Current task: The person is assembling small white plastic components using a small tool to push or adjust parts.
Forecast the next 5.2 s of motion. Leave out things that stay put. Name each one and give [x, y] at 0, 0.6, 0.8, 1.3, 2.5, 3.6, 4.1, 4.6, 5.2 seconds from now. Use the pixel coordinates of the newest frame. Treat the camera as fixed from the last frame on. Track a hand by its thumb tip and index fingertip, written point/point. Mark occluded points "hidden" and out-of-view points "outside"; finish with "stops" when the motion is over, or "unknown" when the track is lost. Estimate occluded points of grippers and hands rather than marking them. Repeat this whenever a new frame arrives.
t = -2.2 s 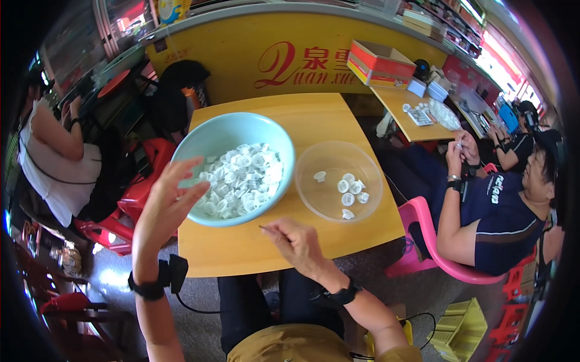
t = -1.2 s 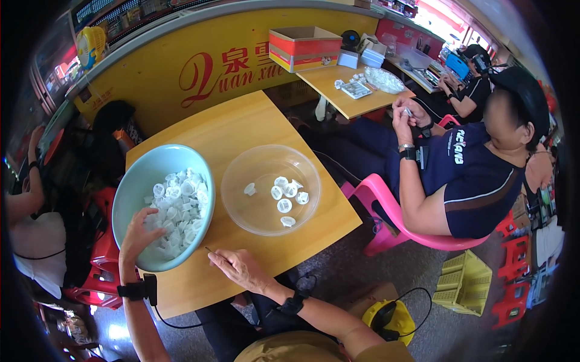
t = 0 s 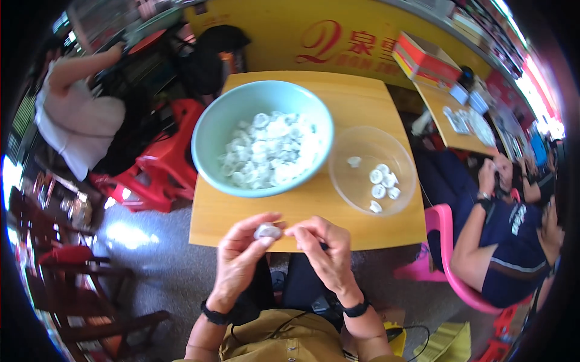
small black-handled screwdriver: [308, 237] [335, 237] [331, 239] [328, 235] [328, 245] [320, 228] [320, 231] [298, 228] [284, 242]
round white plastic component: [267, 233] [288, 235] [284, 233] [286, 236] [286, 237] [286, 237] [288, 236] [274, 229] [264, 226]
left hand: [271, 239]/[271, 214] [285, 251]/[285, 223] [276, 240]/[281, 221] [276, 240]/[281, 227] [275, 239]/[281, 227] [283, 250]/[287, 227] [284, 248]/[288, 226] [270, 238]/[270, 219] [262, 235]/[262, 215]
right hand: [297, 230]/[297, 233] [298, 237]/[302, 235] [297, 239]/[302, 235] [293, 238]/[299, 234] [293, 244]/[298, 240] [288, 235]/[298, 232] [290, 238]/[300, 235] [293, 231]/[294, 229] [281, 242]/[277, 231]

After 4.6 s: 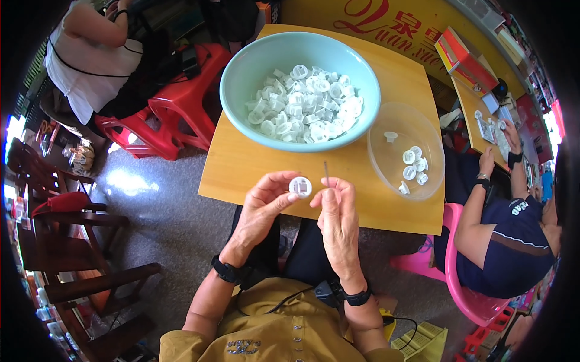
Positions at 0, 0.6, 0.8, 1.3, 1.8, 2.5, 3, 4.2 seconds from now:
small black-handled screwdriver: [328, 190] [308, 203] [308, 202] [309, 201] [315, 202] [310, 206] [309, 206] [318, 205]
round white plastic component: [300, 187] [287, 183] [288, 183] [289, 183] [295, 188] [291, 192] [291, 191] [296, 189]
right hand: [323, 193]/[322, 190] [305, 203]/[302, 191] [306, 203]/[303, 191] [309, 207]/[305, 188] [318, 215]/[313, 194] [315, 222]/[313, 200] [310, 214]/[309, 200] [317, 214]/[317, 201]

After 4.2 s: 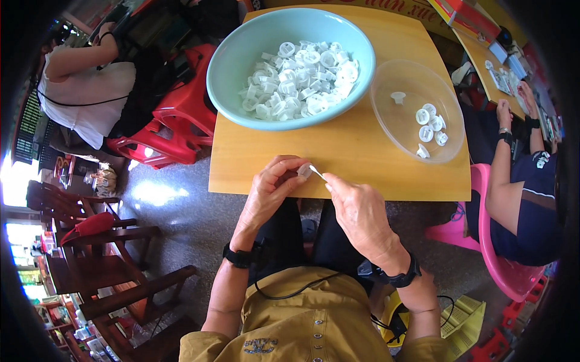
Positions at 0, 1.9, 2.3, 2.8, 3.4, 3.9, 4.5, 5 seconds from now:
small black-handled screwdriver: [330, 184] [320, 185] [313, 192] [310, 189] stops
round white plastic component: [305, 170] [303, 186] [289, 174] stops
left hand: [302, 179]/[305, 163] [297, 200]/[294, 172] [287, 187]/[289, 165] stops
right hand: [330, 194]/[328, 179] [316, 194]/[316, 192] [316, 200]/[313, 187] [313, 200]/[308, 181] [311, 193]/[308, 184] [312, 192]/[307, 186] [310, 196]/[304, 181] [317, 200]/[310, 182]

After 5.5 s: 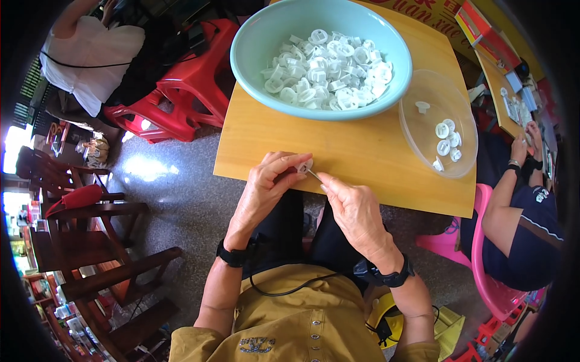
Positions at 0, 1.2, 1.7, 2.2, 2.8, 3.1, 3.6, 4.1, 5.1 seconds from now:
small black-handled screwdriver: [325, 185] [347, 188] [361, 198] [360, 189] [454, 162] [384, 159] [381, 160] [380, 182] [344, 194]
round white plastic component: [304, 165] [302, 165] [325, 187] [337, 188] [444, 148] [431, 132] stops
round white plastic component: hidden hidden hidden hidden hidden hidden hidden [308, 176] [315, 198]
left hand: [300, 177]/[308, 156] [296, 178]/[296, 152] [321, 204]/[320, 172] [330, 205]/[332, 175] [302, 157]/[308, 143] [308, 74]/[313, 59] [304, 68]/[304, 64] [290, 179]/[309, 177] [304, 209]/[303, 191]
right hand: [326, 188]/[322, 177] [341, 199]/[338, 183] [359, 206]/[356, 193] [351, 199]/[354, 199] [447, 144]/[447, 140] [381, 159]/[380, 159] [378, 159]/[379, 161] [364, 182]/[366, 185] [323, 199]/[334, 204]

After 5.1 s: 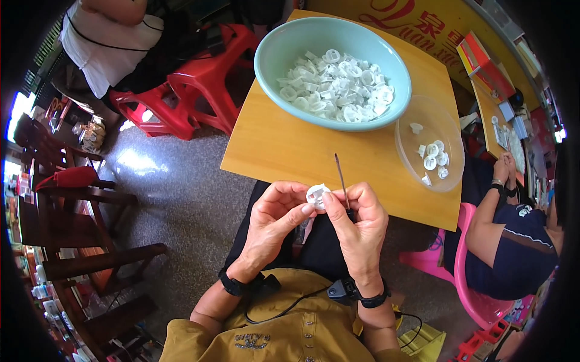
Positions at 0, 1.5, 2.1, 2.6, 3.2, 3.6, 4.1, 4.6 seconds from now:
small black-handled screwdriver: [345, 194] [328, 192] [335, 184] [338, 187] [326, 179] [322, 180] stops
round white plastic component: [318, 196] [307, 194] [316, 191] [318, 192] [309, 179] [300, 162] stops
left hand: [307, 206]/[307, 190] [300, 193]/[300, 182] [313, 206]/[312, 179] [314, 206]/[316, 180] [304, 187]/[308, 166] [296, 172]/[297, 155] [295, 172]/[298, 155] [298, 174]/[301, 158]
right hand: [327, 197]/[336, 203] [315, 199]/[324, 203] [329, 186]/[333, 188] [322, 192]/[331, 191] [325, 182]/[322, 184] [322, 187]/[322, 180] stops

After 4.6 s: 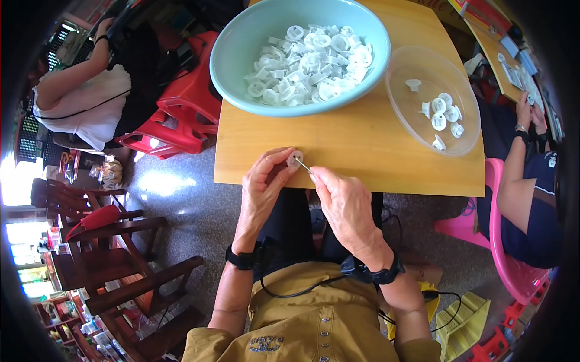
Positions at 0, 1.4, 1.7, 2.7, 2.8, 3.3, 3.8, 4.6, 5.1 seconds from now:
small black-handled screwdriver: [314, 174] [313, 174] [346, 169] [322, 181] [318, 183] [317, 181] [315, 183] [319, 177] [316, 178]
right hand: [316, 178]/[315, 172] [324, 186]/[319, 168] [342, 179]/[341, 177] [324, 185]/[323, 175] [321, 187]/[319, 177] [318, 184]/[315, 179] [314, 192]/[313, 176] [325, 189]/[316, 168] [324, 192]/[314, 168]

